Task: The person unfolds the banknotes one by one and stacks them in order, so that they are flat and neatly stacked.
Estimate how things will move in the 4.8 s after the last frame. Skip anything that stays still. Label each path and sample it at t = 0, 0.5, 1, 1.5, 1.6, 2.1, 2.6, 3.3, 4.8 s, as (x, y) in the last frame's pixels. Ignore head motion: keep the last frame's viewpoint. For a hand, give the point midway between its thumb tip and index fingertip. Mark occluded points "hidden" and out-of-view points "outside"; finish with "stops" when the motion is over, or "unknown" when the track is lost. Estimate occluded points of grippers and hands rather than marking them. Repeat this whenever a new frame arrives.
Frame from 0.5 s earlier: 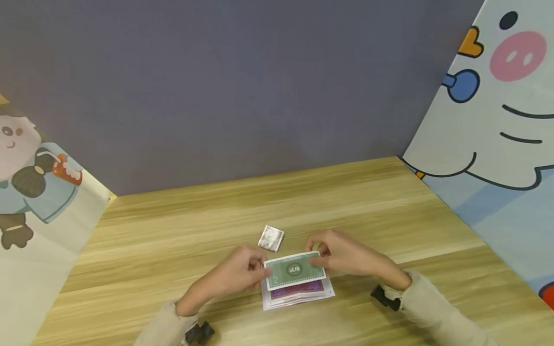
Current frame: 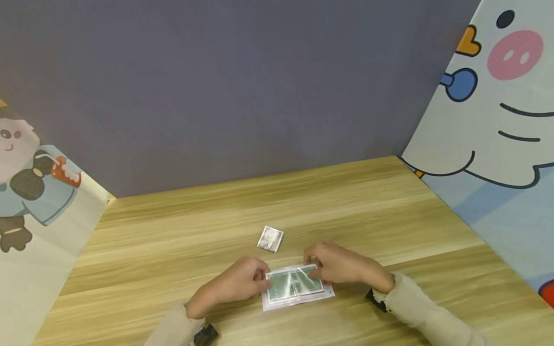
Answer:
left hand: (270, 290) (271, 291) (273, 286) (274, 287) (274, 287) (261, 254) (267, 243) (270, 241) (274, 239)
right hand: (309, 275) (308, 277) (309, 278) (310, 277) (311, 277) (305, 253) (282, 238) (283, 250) (286, 234)

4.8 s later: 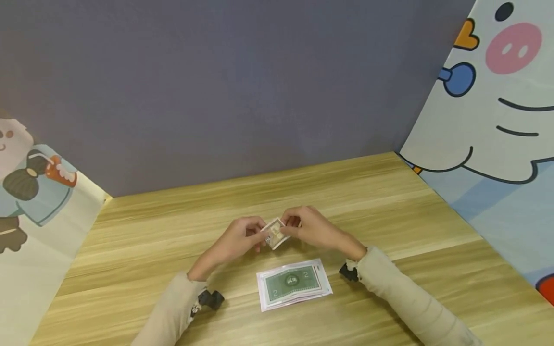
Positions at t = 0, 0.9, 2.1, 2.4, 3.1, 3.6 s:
tan banknote: (275, 234) (278, 253) (283, 254) (281, 255) (292, 284) (294, 287)
left hand: (271, 237) (282, 247) (272, 254) (270, 258) (281, 290) (283, 286)
right hand: (283, 232) (284, 255) (301, 255) (310, 258) (317, 282) (317, 282)

